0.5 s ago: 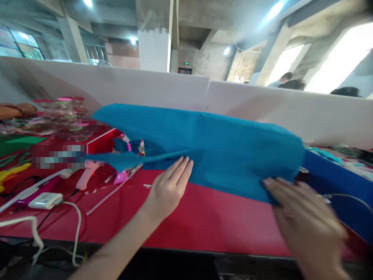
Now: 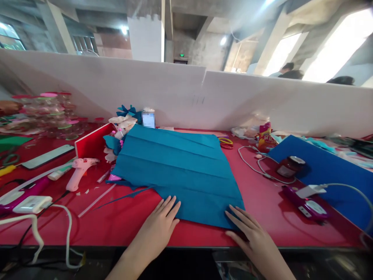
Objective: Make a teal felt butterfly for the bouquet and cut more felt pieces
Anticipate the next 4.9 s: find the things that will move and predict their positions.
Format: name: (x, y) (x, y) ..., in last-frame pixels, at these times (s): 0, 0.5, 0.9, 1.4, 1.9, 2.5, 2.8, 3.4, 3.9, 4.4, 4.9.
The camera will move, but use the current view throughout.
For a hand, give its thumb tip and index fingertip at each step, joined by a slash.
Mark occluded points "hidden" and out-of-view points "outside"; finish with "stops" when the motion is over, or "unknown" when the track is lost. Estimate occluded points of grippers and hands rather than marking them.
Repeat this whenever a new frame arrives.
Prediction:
large teal felt sheet: (181, 173) (183, 174) (185, 178) (187, 188) (185, 188) (184, 187) (185, 186) (183, 190) (185, 191) (185, 189) (183, 191)
left hand: (174, 219)/(181, 204) (178, 202)/(180, 183) (167, 212)/(172, 212) (168, 249)/(185, 236) (165, 254)/(184, 239) (160, 249)/(181, 236) (158, 252)/(181, 238) (177, 254)/(190, 236) (191, 264)/(198, 242) (190, 266)/(197, 243) (188, 262)/(193, 242)
right hand: (231, 229)/(225, 212) (227, 214)/(223, 197) (261, 232)/(249, 221) (224, 252)/(208, 234) (204, 225)/(191, 212) (182, 224)/(169, 209) (179, 220)/(167, 206) (204, 183)/(195, 173) (207, 210)/(195, 196) (216, 200)/(215, 193) (219, 201)/(217, 200)

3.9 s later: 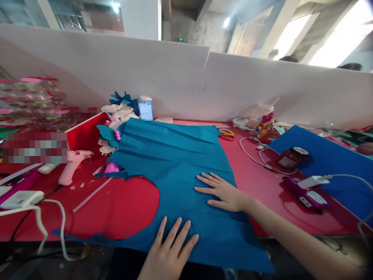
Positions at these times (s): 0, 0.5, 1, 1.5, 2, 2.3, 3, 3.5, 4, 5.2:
left hand: (192, 257)/(200, 235) (191, 258)/(198, 236) (189, 255)/(194, 235) (174, 250)/(186, 236) (190, 248)/(199, 231) (189, 252)/(199, 232) (186, 258)/(200, 238) (182, 254)/(197, 239) (184, 256)/(198, 241) (211, 251)/(213, 232)
right hand: (208, 202)/(195, 188) (217, 192)/(215, 184) (221, 194)/(218, 192) (233, 251)/(216, 232) (211, 214)/(197, 197) (214, 199)/(202, 186) (219, 184)/(222, 189) (221, 185)/(224, 189) (191, 210)/(178, 196) (207, 164)/(199, 154)

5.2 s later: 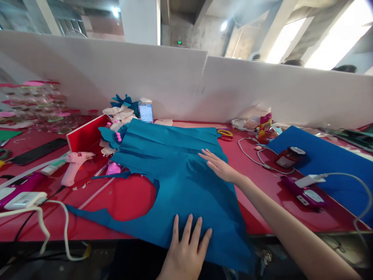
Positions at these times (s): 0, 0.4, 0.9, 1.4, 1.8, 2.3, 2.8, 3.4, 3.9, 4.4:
left hand: (211, 248)/(213, 230) (210, 249)/(212, 231) (210, 252)/(213, 230) (205, 251)/(217, 233) (205, 248)/(216, 233) (205, 248)/(215, 232) (185, 242)/(194, 223) (142, 262)/(161, 243) (137, 245)/(149, 243) (135, 246)/(149, 245)
right hand: (207, 164)/(198, 154) (203, 174)/(196, 165) (204, 167)/(197, 159) (204, 166)/(197, 158) (198, 214)/(184, 196) (177, 215)/(162, 203) (165, 193)/(155, 179) (213, 264)/(200, 240) unknown

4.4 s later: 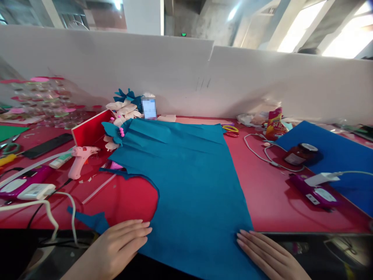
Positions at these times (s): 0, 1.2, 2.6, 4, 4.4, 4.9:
large teal felt sheet: (189, 185) (187, 171) (186, 167) (186, 170) (186, 171) (187, 174)
left hand: (138, 239)/(152, 238) (197, 238)/(204, 210) (198, 215)/(204, 193) (195, 209)/(197, 189) (188, 208)/(192, 188) (204, 235)/(208, 211)
right hand: (260, 269)/(239, 245) (245, 217)/(247, 225) (202, 214)/(195, 194) (228, 212)/(224, 192) (229, 213)/(223, 194) (240, 235)/(218, 221)

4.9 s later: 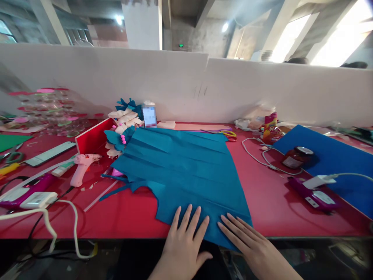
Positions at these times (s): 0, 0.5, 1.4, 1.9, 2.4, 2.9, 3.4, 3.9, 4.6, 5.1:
large teal felt sheet: (188, 179) (190, 184) (200, 197) (193, 203) (204, 197) (218, 185) (222, 174) (230, 183) (212, 185) (212, 187)
left hand: (206, 241)/(209, 216) (190, 238)/(200, 221) (174, 251)/(186, 239) unknown
right hand: (242, 241)/(219, 226) (248, 246)/(231, 231) outside/(244, 253) (196, 159)/(198, 145) (232, 151)/(227, 146) (237, 147)/(237, 135) (234, 193)/(229, 190) (232, 248)/(205, 223) (203, 243)/(186, 226) (214, 238)/(191, 228)

